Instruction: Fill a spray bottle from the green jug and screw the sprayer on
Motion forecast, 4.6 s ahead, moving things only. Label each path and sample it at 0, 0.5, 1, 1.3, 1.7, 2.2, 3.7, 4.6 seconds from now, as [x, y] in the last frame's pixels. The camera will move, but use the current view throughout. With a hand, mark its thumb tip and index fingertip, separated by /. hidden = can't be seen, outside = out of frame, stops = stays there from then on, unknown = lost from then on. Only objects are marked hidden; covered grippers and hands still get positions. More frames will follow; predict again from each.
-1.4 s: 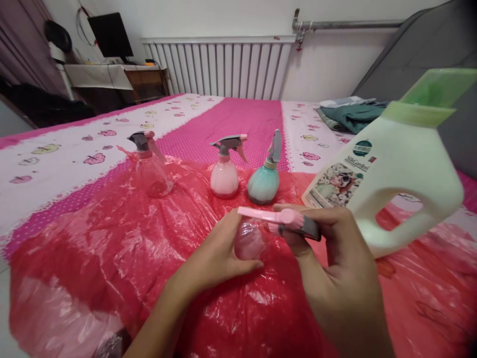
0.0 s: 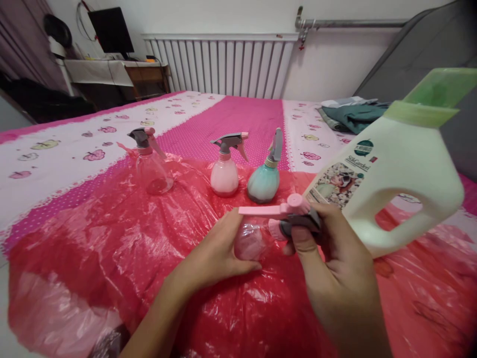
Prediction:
pink and grey sprayer head: [294, 217] [298, 215] [304, 216] [291, 216] [288, 219] [293, 221] [282, 223] [298, 227]
right hand: [291, 220]/[285, 216] [295, 219]/[288, 215] [300, 220]/[292, 212] [293, 221]/[285, 215] [294, 225]/[283, 219] [298, 223]/[288, 216] [288, 225]/[278, 218] [302, 224]/[290, 218]

